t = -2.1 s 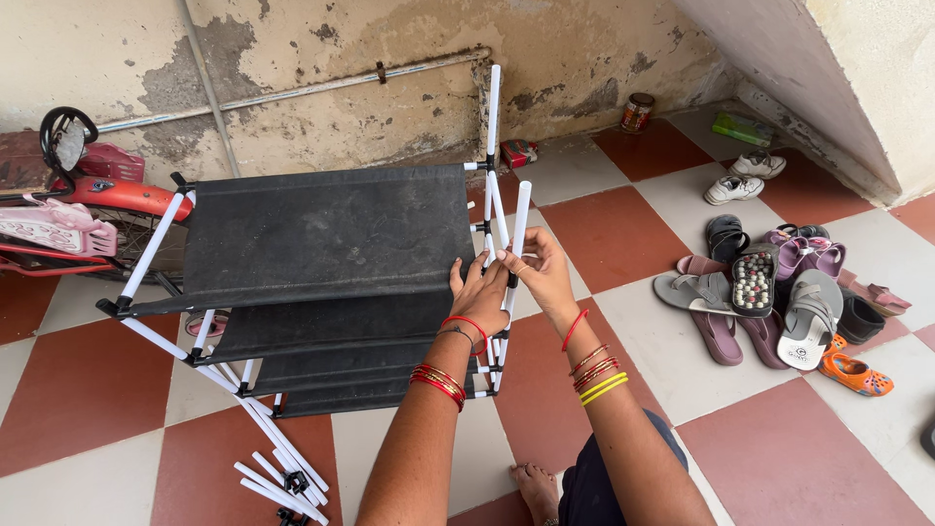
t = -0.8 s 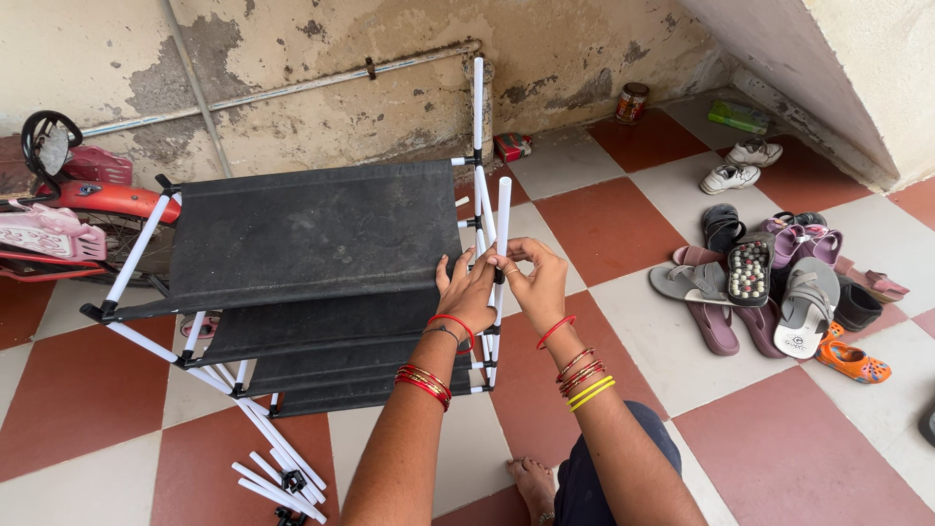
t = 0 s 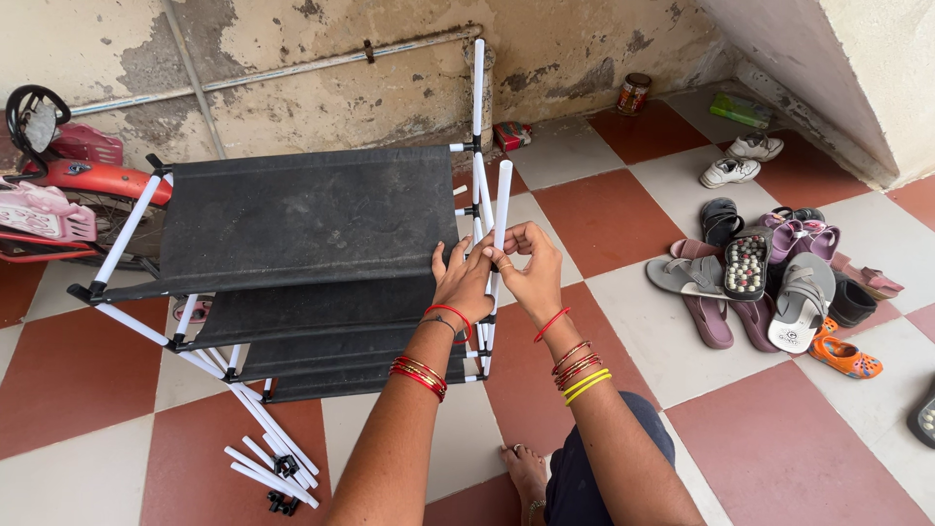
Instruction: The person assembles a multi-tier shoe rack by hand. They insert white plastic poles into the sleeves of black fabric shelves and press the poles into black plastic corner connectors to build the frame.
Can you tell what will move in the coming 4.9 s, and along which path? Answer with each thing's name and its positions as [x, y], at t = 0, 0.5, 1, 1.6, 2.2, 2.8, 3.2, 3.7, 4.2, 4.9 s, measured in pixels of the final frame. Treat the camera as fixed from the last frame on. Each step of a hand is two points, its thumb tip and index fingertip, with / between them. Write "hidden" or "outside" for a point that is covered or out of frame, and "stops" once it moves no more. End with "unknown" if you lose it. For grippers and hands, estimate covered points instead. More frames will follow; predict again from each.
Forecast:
short white plastic pole: [503, 209] [512, 180] [374, 288] [297, 379] [290, 441] [304, 441] [309, 444] hidden hidden hidden
left hand: [483, 300]/[496, 240] [473, 275]/[485, 246] [389, 342]/[386, 325] [343, 416]/[338, 410] [326, 453]/[325, 455] [320, 463]/[316, 469] [322, 467]/[319, 469] [317, 458]/[316, 452] [326, 400]/[329, 395] [349, 333]/[352, 321]
right hand: [485, 250]/[502, 239] [487, 239]/[488, 220] [387, 336]/[381, 319] [340, 411]/[325, 395] [348, 445]/[340, 439] [360, 463]/[351, 459] [367, 467]/[360, 462] [350, 448]/[338, 442] [333, 399]/[319, 391] [369, 327]/[357, 307]

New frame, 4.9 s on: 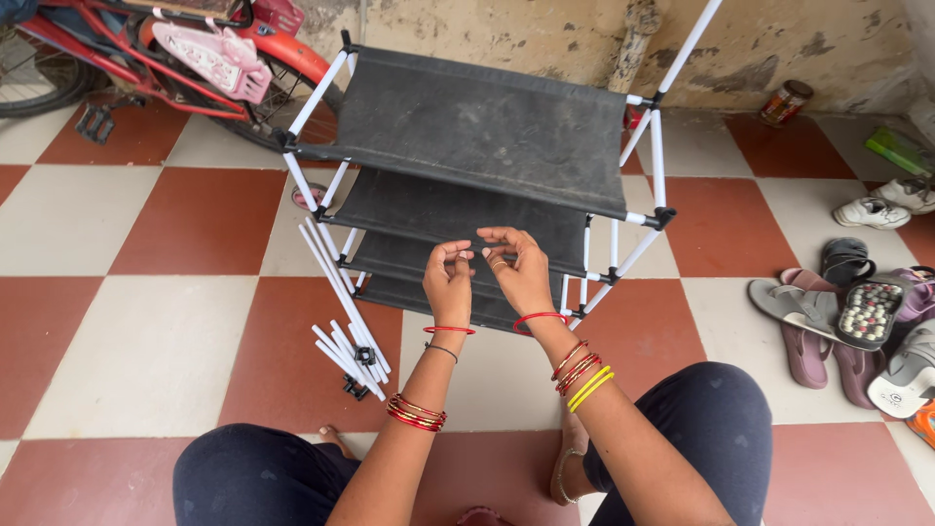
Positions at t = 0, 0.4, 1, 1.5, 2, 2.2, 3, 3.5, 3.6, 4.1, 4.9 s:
short white plastic pole: [690, 45] [690, 45] [690, 45] [690, 45] [690, 45] [655, 73] [656, 75] [658, 74] stops
left hand: [462, 255]/[467, 245] [520, 223]/[534, 211] [596, 216]/[609, 205] [597, 219]/[612, 206] [620, 221]/[614, 198] [623, 219]/[614, 197] [624, 217]/[615, 196] [623, 219]/[617, 195] [622, 219]/[612, 194] [628, 216]/[619, 192] [629, 211]/[625, 188]
right hand: [488, 253]/[482, 231] [577, 211]/[574, 188] [621, 210]/[624, 200] [637, 186]/[645, 171] [638, 126]/[648, 123] [629, 113]/[649, 108] [626, 106]/[642, 108] [610, 94]/[639, 85] [604, 80]/[647, 84] [618, 69]/[644, 90] [625, 94]/[640, 100]

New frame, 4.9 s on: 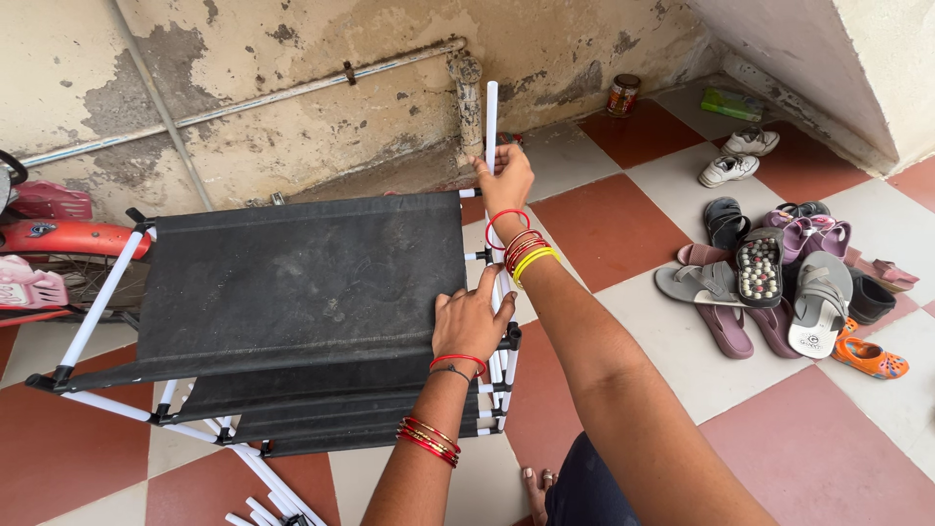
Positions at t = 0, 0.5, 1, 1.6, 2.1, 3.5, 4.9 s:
short white plastic pole: [491, 129] [487, 132] [490, 128] [489, 127] [489, 129] [464, 115] [308, 375]
left hand: [512, 295]/[501, 267] [507, 301]/[495, 273] [509, 295]/[499, 269] [508, 296]/[497, 269] [508, 296]/[497, 269] [503, 301]/[492, 273] [352, 419]/[340, 409]
right hand: [470, 157]/[488, 158] [479, 170]/[478, 157] [477, 165]/[496, 161] [474, 169]/[495, 154] [484, 168]/[486, 160] [460, 156]/[454, 141] [361, 399]/[339, 386]

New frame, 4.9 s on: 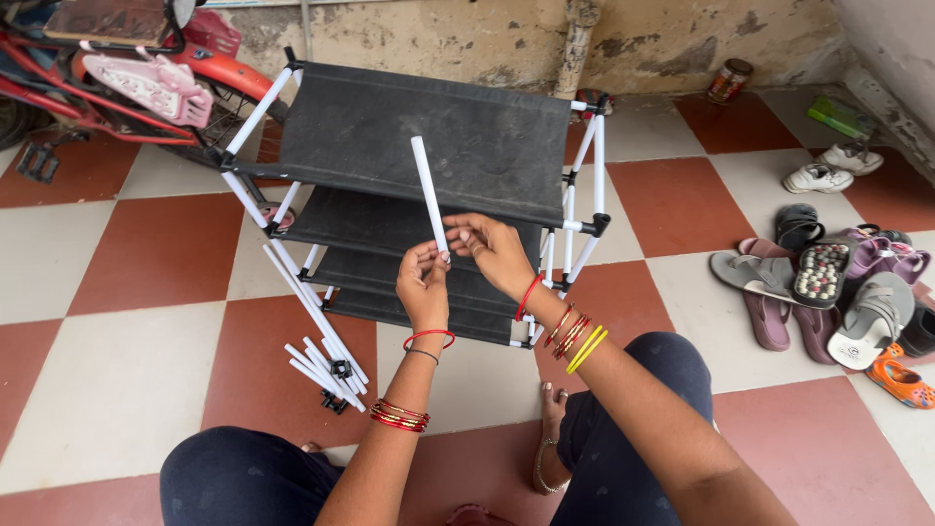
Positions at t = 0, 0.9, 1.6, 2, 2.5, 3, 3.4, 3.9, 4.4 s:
short white plastic pole: [431, 199] [362, 314] [348, 348] [349, 361] [349, 361] hidden hidden hidden hidden
left hand: [447, 253]/[439, 243] [386, 342]/[384, 340] [361, 362]/[357, 366] [356, 373]/[353, 377] [355, 367]/[349, 370] [357, 364]/[355, 362] [377, 327]/[377, 318] [401, 261]/[403, 247] [434, 231]/[431, 207]
right hand: [463, 235]/[448, 220] [435, 345]/[409, 340] [421, 381]/[404, 381] [421, 387]/[406, 388] [417, 380]/[405, 381] [403, 364]/[390, 363] [391, 327]/[383, 321] [416, 262]/[407, 249] [448, 207]/[440, 182]

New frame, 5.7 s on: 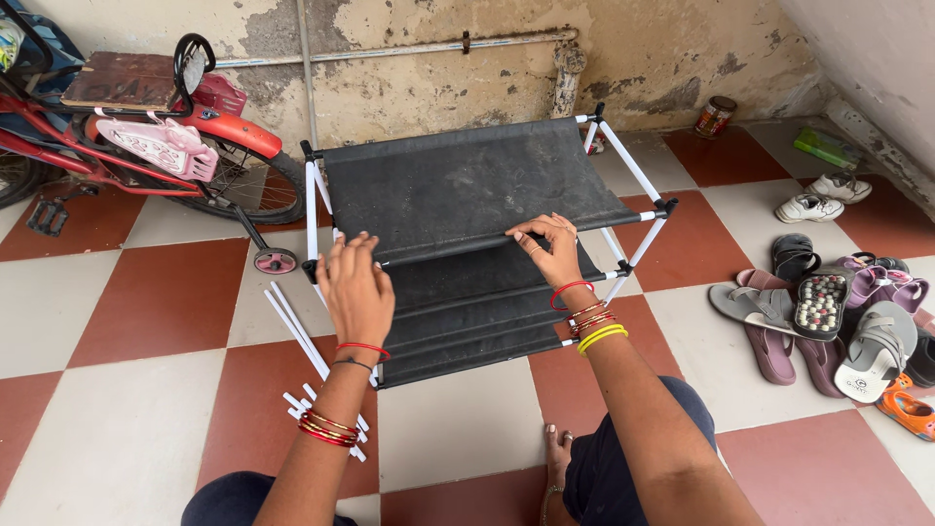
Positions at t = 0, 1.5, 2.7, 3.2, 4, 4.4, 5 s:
left hand: [374, 271]/[376, 242] [304, 246]/[297, 260] [302, 245]/[300, 256] [305, 236]/[303, 256] [298, 234]/[297, 258] [276, 226]/[291, 247] [358, 227]/[363, 217]
right hand: [515, 235]/[510, 235] [547, 222]/[542, 242] [574, 220]/[575, 235] [475, 248]/[483, 260] [312, 260]/[316, 255] [343, 290]/[344, 261] [524, 227]/[530, 214]

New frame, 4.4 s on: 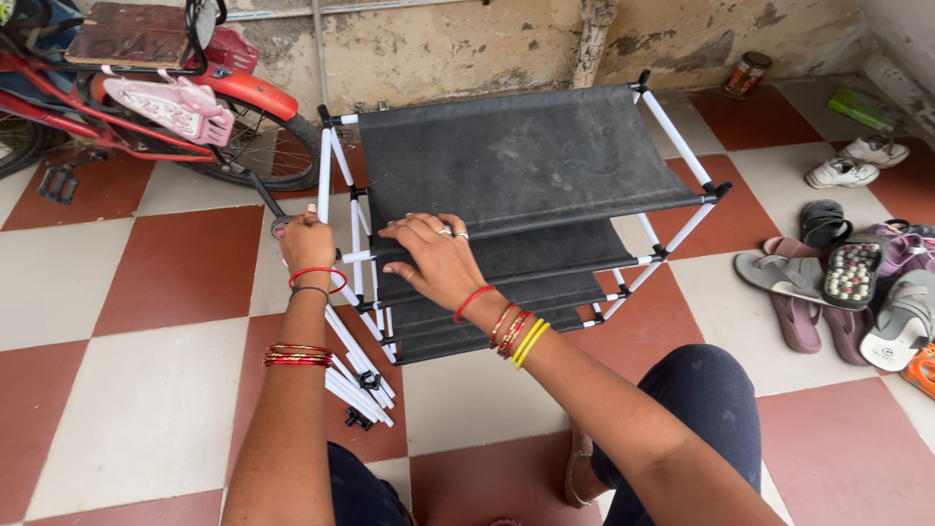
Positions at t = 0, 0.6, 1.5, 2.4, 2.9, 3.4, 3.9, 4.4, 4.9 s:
black fabric shoe rack with white frame: [511, 207] [508, 218] [488, 209] [466, 206] [469, 208] [462, 194] [452, 178] stops
left hand: [309, 198]/[323, 221] [403, 200]/[409, 190] [613, 228]/[624, 212] [611, 211]/[618, 212] [634, 211]/[620, 205] [565, 116]/[568, 117] [555, 86]/[555, 78] [537, 81]/[546, 76] [526, 88]/[531, 68]
right hand: [387, 267]/[387, 237] [574, 200]/[581, 185] [662, 150]/[667, 186] [642, 151]/[626, 193] [631, 157]/[628, 197] [641, 153]/[639, 179] [625, 150]/[626, 173] [624, 142]/[624, 172] [623, 140]/[621, 168]

